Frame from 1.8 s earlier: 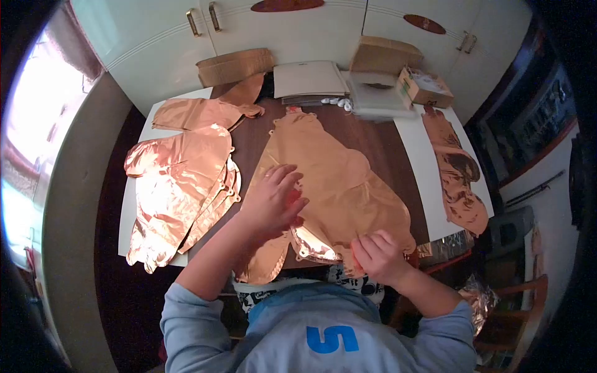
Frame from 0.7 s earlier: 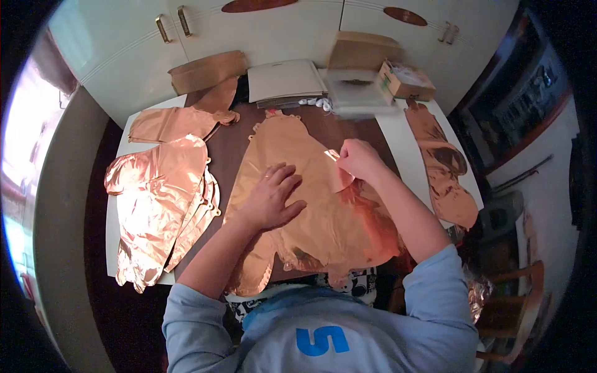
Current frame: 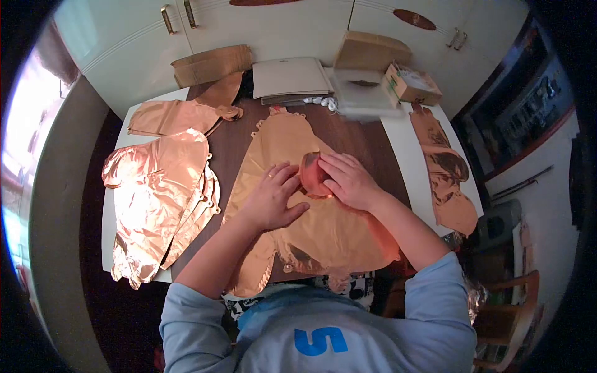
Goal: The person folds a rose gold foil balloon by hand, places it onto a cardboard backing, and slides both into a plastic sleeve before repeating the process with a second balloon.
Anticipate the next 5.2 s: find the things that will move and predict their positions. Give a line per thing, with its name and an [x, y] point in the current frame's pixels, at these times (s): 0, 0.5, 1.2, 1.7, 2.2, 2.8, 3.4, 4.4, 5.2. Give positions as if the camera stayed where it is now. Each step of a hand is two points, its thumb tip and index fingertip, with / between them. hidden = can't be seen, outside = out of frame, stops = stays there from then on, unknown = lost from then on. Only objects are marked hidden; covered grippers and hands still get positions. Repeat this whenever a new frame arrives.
rose gold foil balloon: [306, 200] [306, 200] [293, 207] [307, 209] [313, 210] [316, 217] [313, 211] stops
left hand: [305, 206]/[302, 178] [304, 206]/[303, 177] [262, 215]/[256, 186] [309, 223]/[310, 190] [307, 225]/[307, 193] [308, 228]/[308, 195] [307, 226]/[308, 194] [322, 229]/[309, 193] [330, 228]/[313, 189]
right hand: [326, 184]/[322, 162] [326, 184]/[319, 160] [316, 198]/[310, 166] [320, 199]/[314, 166] [387, 265]/[387, 263] [363, 271]/[369, 265] [347, 266]/[348, 248] [336, 262]/[334, 233] [344, 284]/[338, 269]

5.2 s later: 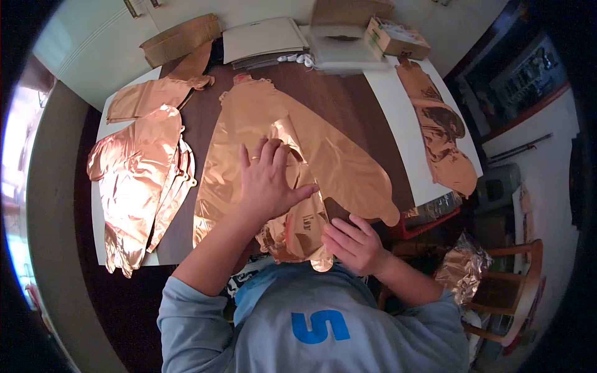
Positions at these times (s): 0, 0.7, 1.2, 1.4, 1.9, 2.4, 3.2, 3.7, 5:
rose gold foil balloon: [295, 173] [291, 169] [262, 171] [270, 170] [270, 171] [272, 179] [273, 186] [275, 171] [265, 177]
left hand: [313, 190]/[290, 148] [313, 189]/[291, 149] [290, 173]/[283, 147] [285, 176]/[280, 143] [270, 171]/[275, 153] [281, 144]/[282, 127] [292, 150]/[294, 129] [293, 121]/[290, 104] [253, 266]/[251, 258]
right hand: [333, 252]/[325, 235] [373, 188]/[383, 182] [321, 192]/[320, 169] [308, 183]/[306, 150] [301, 198]/[299, 159] [313, 180]/[306, 161] [312, 177]/[302, 150] [311, 193]/[306, 157] [301, 183]/[296, 147]

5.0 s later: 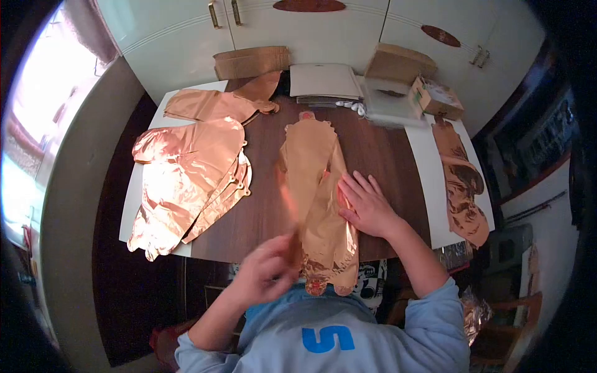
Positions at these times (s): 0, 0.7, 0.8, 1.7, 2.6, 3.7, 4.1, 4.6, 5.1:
rose gold foil balloon: [317, 200] [320, 199] [319, 199] [318, 198] [322, 197] [320, 196] [324, 204] [318, 209] [324, 187]
left hand: [294, 271]/[294, 263] [305, 208]/[301, 172] [305, 207]/[301, 170] [310, 206]/[306, 169] [303, 193]/[300, 162] [320, 223]/[311, 179] [337, 204]/[333, 163] [348, 186]/[346, 155] [327, 235]/[330, 198]
right hand: [342, 213]/[343, 182] [344, 213]/[342, 181] [342, 213]/[342, 182] [325, 218]/[324, 199] [299, 259]/[295, 233] [336, 216]/[338, 180] [336, 230]/[340, 195] [347, 257]/[346, 218] [335, 92]/[339, 80]

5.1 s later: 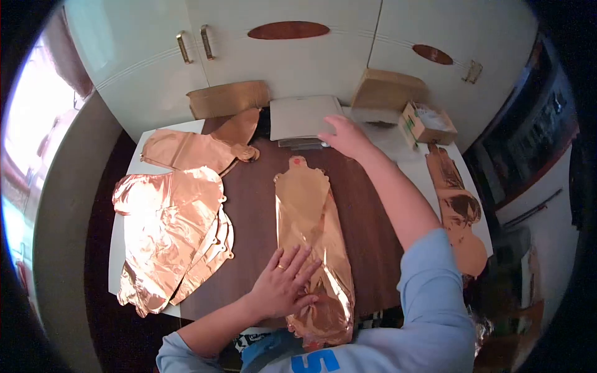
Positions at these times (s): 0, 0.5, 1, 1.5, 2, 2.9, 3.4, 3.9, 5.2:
rose gold foil balloon: [312, 241] [314, 240] [312, 242] [312, 242] [312, 242] [312, 242] [312, 242] [312, 242] [322, 298]
FALL printed cardboard backing: [304, 117] [300, 116] [299, 116] [303, 117] [304, 115] [303, 114] [302, 113] [301, 106] [313, 263]
left hand: [317, 297]/[319, 259] [317, 296]/[316, 259] [271, 202]/[265, 187] [275, 149]/[270, 139] [279, 129]/[275, 124] [279, 134]/[274, 130] [275, 142]/[274, 140] [277, 119]/[275, 111] [312, 331]/[310, 302]
right hand: [320, 134]/[325, 118] [299, 139]/[305, 135] [300, 140]/[303, 135] [309, 146]/[313, 126] [304, 140]/[308, 133] [305, 137]/[309, 129] [306, 136]/[308, 129] [317, 117]/[318, 115] [359, 280]/[349, 263]

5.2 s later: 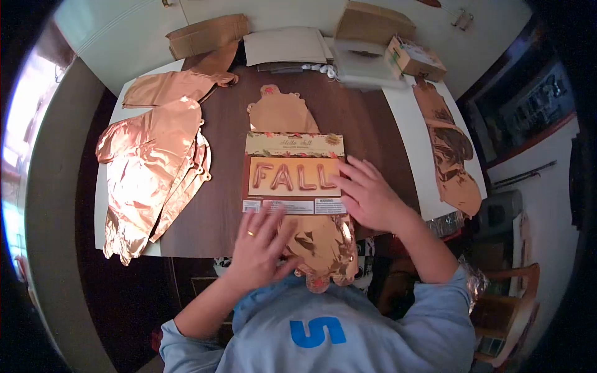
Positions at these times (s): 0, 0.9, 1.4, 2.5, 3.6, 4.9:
rose gold foil balloon: [308, 224] [309, 226] [303, 231] [293, 192] [297, 181] [294, 143]
FALL printed cardboard backing: [294, 174] [300, 177] [300, 183] [299, 195] [338, 92] [298, 208]
left hand: [297, 259]/[292, 221] [276, 259]/[285, 239] [267, 252]/[271, 227] [269, 239]/[252, 212] [315, 265]/[325, 225] [306, 237]/[307, 200]
right hand: [346, 198]/[334, 178] [355, 244]/[342, 227] [340, 244]/[332, 219] [331, 225]/[340, 184] [399, 76]/[399, 75] [310, 133]/[320, 120]

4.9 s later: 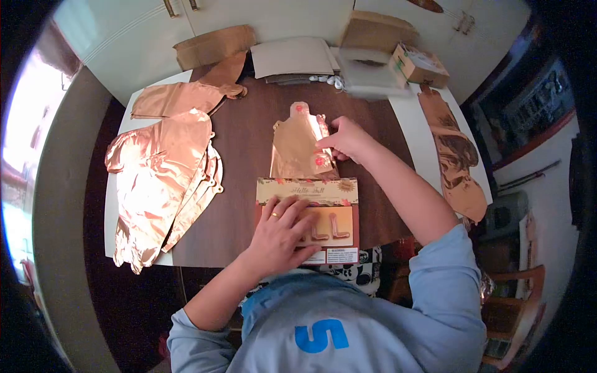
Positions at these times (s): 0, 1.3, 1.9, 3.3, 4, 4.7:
rose gold foil balloon: [302, 154] [298, 194] [306, 194] [344, 213] [331, 216] [330, 217]
FALL printed cardboard backing: [308, 219] [302, 215] [305, 213] [350, 222] [341, 228] [339, 228]
left hand: [315, 247]/[317, 212] [277, 198]/[271, 165] [308, 218]/[298, 177] [307, 234]/[294, 198] [329, 256]/[314, 212] [302, 257]/[303, 232]
right hand: [318, 145]/[328, 131] [332, 199]/[329, 187] [316, 209]/[318, 174] [356, 240]/[352, 227] [348, 259]/[353, 231] [322, 275]/[321, 243]

